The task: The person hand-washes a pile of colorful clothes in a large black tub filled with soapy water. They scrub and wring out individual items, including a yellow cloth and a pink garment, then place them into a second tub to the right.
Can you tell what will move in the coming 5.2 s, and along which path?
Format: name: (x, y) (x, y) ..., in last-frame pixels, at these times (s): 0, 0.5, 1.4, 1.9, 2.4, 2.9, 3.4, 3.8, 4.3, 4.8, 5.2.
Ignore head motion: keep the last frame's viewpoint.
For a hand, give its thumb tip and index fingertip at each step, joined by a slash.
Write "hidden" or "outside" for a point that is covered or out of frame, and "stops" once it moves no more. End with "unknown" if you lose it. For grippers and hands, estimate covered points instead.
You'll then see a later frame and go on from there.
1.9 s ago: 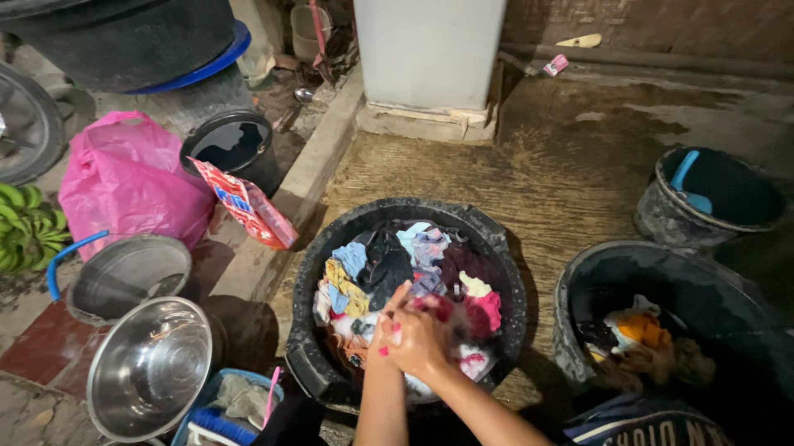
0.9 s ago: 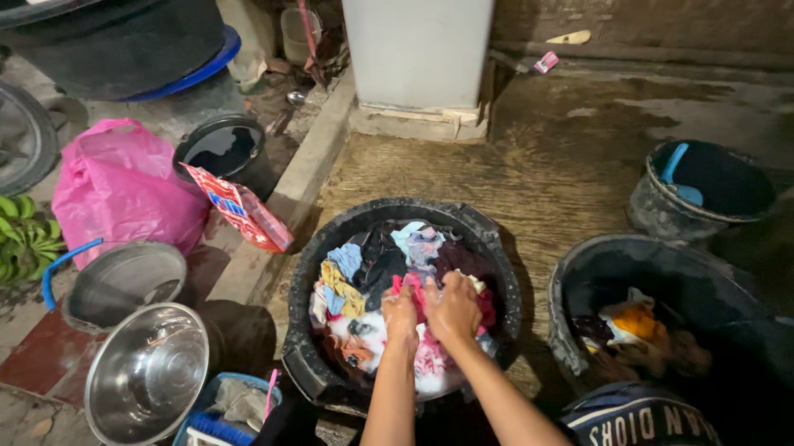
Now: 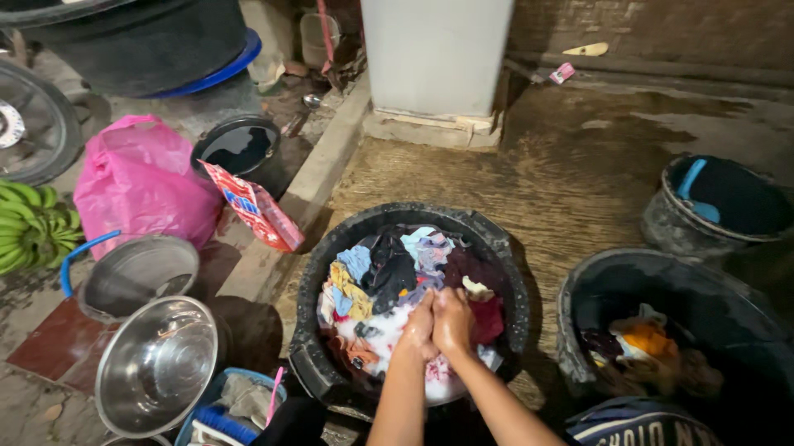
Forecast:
bright pink garment: (434, 347) (432, 329) (441, 345) (414, 317) (433, 313) (424, 315) (437, 325) (446, 342) (420, 313) (454, 333) (428, 324)
left hand: (427, 293)/(442, 300) (419, 291)/(430, 297) (422, 299)/(439, 301) (418, 305)/(430, 305) (417, 294)/(420, 293) (410, 292)/(409, 294) (401, 296)/(424, 302) (436, 300)/(446, 307) (417, 301)/(426, 305) (435, 293)/(457, 306) (409, 294)/(430, 302)
right hand: (427, 296)/(432, 301) (429, 294)/(437, 298) (429, 296)/(439, 295) (419, 310)/(421, 317) (420, 313)/(426, 295) (439, 303)/(451, 290) (391, 339)/(395, 330) (445, 299)/(441, 307) (412, 317)/(421, 319) (449, 296)/(456, 296) (411, 322)/(414, 322)

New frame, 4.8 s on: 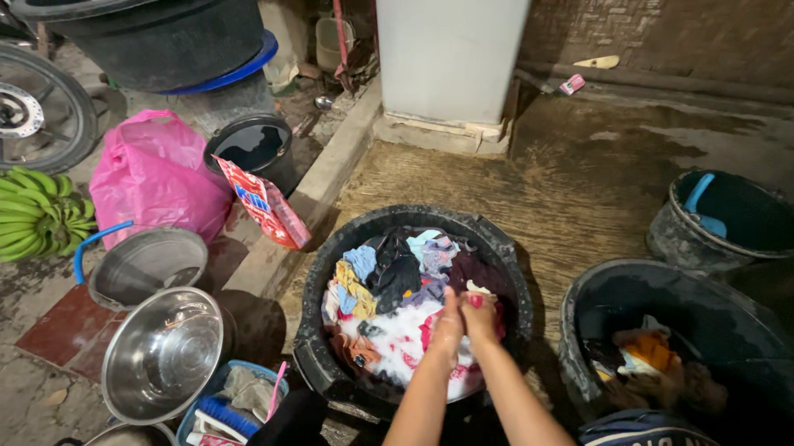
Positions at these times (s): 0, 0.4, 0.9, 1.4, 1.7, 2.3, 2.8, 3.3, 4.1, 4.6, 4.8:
bright pink garment: (462, 332) (436, 321) (452, 331) (434, 313) (458, 328) (432, 316) (414, 315) (453, 338) (460, 338) (439, 322) (430, 300)
left hand: (444, 291)/(465, 305) (418, 291)/(438, 301) (440, 292)/(436, 308) (428, 292)/(431, 294) (439, 291)/(464, 300) (426, 283)/(433, 293) (406, 287)/(415, 292) (434, 289)/(454, 296) (442, 285)/(447, 292) (428, 277)/(433, 284) (408, 249)/(421, 253)
right hand: (457, 295)/(465, 296) (420, 317)/(423, 318) (428, 309)/(435, 301) (449, 287)/(458, 295) (448, 290)/(450, 295) (437, 289)/(439, 300) (407, 325)/(412, 307) (444, 290)/(449, 295) (444, 291)/(449, 280) (440, 284)/(435, 286) (443, 306)/(437, 280)

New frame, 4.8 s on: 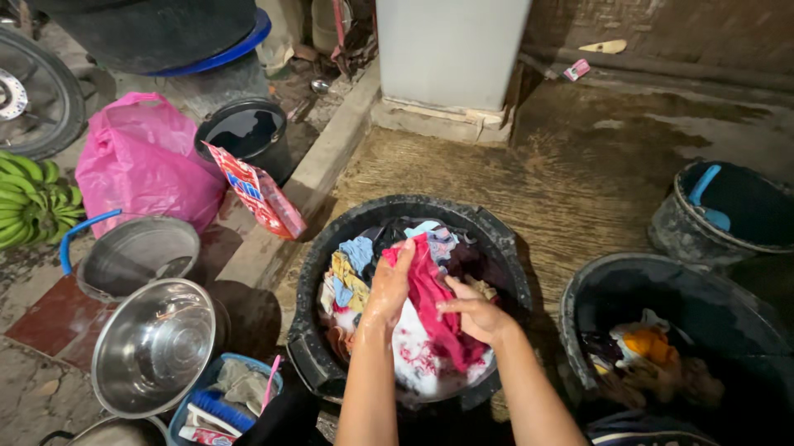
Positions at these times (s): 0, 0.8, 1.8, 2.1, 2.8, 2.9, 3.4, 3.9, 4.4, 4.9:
bright pink garment: (429, 297) (446, 311) (410, 303) (402, 314) (429, 273) (427, 265) (421, 317) (421, 332) (443, 320) (428, 330)
left hand: (408, 244)/(421, 248) (439, 302)/(420, 263) (422, 331)/(423, 306) (428, 342)/(427, 328) (413, 257)/(421, 253) (409, 241)/(417, 239) (420, 349)/(413, 321) (420, 321)/(415, 317) (443, 299)/(442, 301) (431, 295)/(442, 301)
right hand: (442, 303)/(437, 276) (442, 283)/(452, 283) (435, 328)/(424, 302) (437, 325)/(430, 311) (446, 261)/(431, 256) (452, 252)/(437, 242) (432, 346)/(421, 310) (425, 325)/(422, 307) (428, 290)/(429, 286) (428, 286)/(429, 291)

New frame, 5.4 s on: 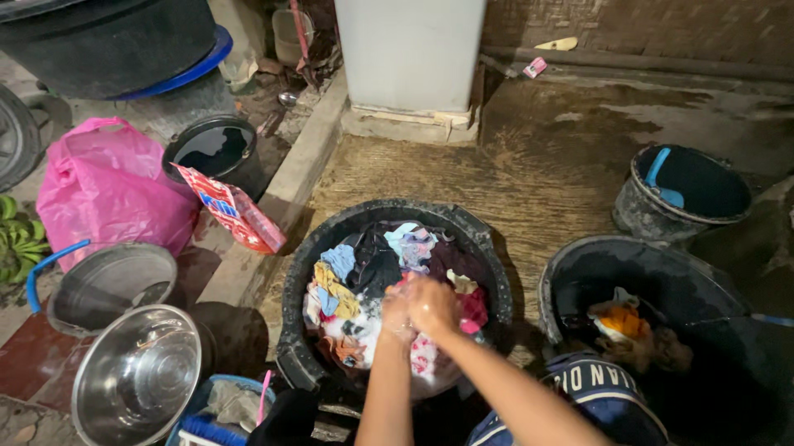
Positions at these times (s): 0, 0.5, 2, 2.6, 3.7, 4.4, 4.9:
bright pink garment: (419, 317) (402, 314) (435, 306) (440, 324) (406, 307) (420, 316) (436, 307)
left hand: (404, 281)/(417, 288) (392, 273)/(406, 281) (408, 276)/(426, 276) (416, 275)/(436, 278) (409, 287)/(414, 289) (396, 278)/(427, 280) (422, 280)/(429, 282)
right hand: (408, 286)/(417, 294) (396, 313)/(399, 290) (408, 296)/(416, 278) (428, 277)/(432, 285) (398, 318)/(403, 306) (398, 304)/(402, 301) (428, 290)/(429, 277)

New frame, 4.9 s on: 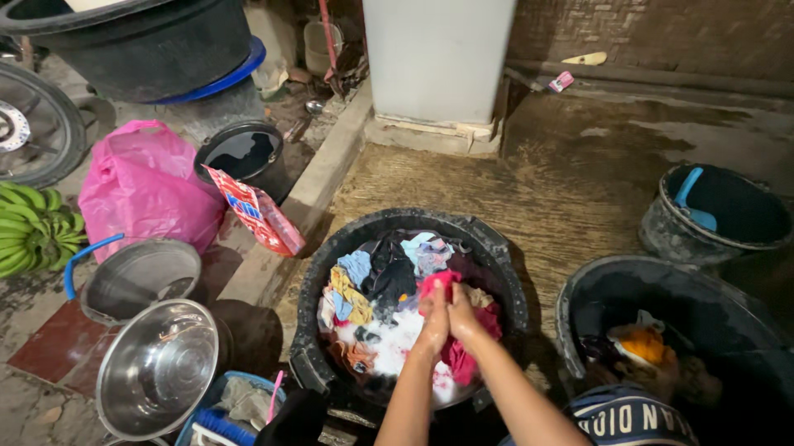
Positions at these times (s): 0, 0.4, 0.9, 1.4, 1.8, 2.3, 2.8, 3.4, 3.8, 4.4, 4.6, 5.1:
bright pink garment: (447, 312) (422, 312) (431, 318) (440, 331) (412, 308) (411, 296) (419, 294) (444, 297) (438, 296) (469, 311) (592, 280) (607, 350)
left hand: (434, 284)/(440, 287) (415, 287)/(419, 289) (418, 289)/(443, 294) (430, 291)/(441, 298) (414, 288)/(413, 290) (367, 264)/(374, 266) (407, 287)/(415, 278) (464, 331)/(439, 283) (458, 322)/(447, 303) (442, 323)/(429, 280) (420, 302)/(415, 279) (388, 308)/(390, 299)
right hand: (439, 295)/(441, 282) (421, 303)/(427, 303) (421, 311)/(426, 301) (438, 296)/(442, 295) (407, 318)/(414, 313) (419, 314)/(431, 299) (406, 315)/(412, 285) (428, 289)/(438, 280) (429, 285)/(435, 286) (466, 275)/(479, 278) (567, 265)/(582, 268) (421, 330)/(427, 327)

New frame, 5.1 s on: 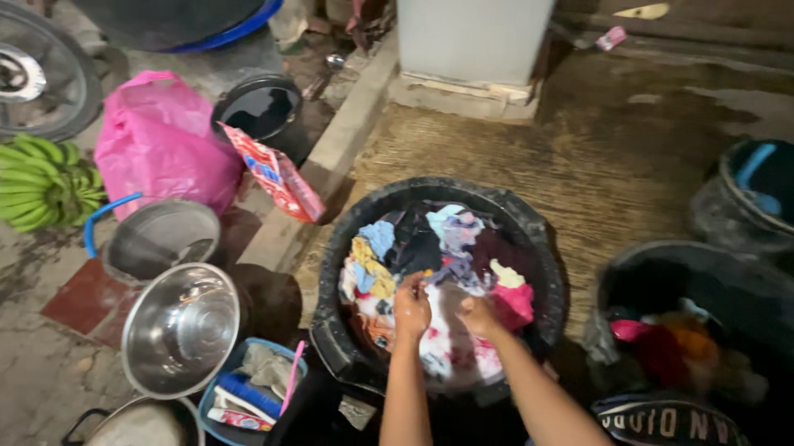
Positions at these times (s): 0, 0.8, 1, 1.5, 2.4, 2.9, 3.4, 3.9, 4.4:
black garment: (414, 245) (414, 245) (405, 240) (403, 263) (472, 206) (436, 250) (448, 291) (420, 308) (434, 288)
left hand: (419, 285)/(422, 275) (414, 297)/(414, 291) (411, 287)/(409, 286) (416, 286)/(386, 273) (426, 151)/(444, 149) (415, 193)/(417, 181) (451, 250)/(449, 212) (430, 221)/(434, 191) (358, 235)/(361, 222)
right hand: (451, 308)/(457, 305) (429, 278)/(423, 274) (408, 268)/(411, 262) (422, 251)/(424, 249) (514, 172)/(501, 175) (465, 219)/(457, 216) (460, 238)/(449, 243) (444, 310)/(461, 312) (511, 311)/(513, 284)

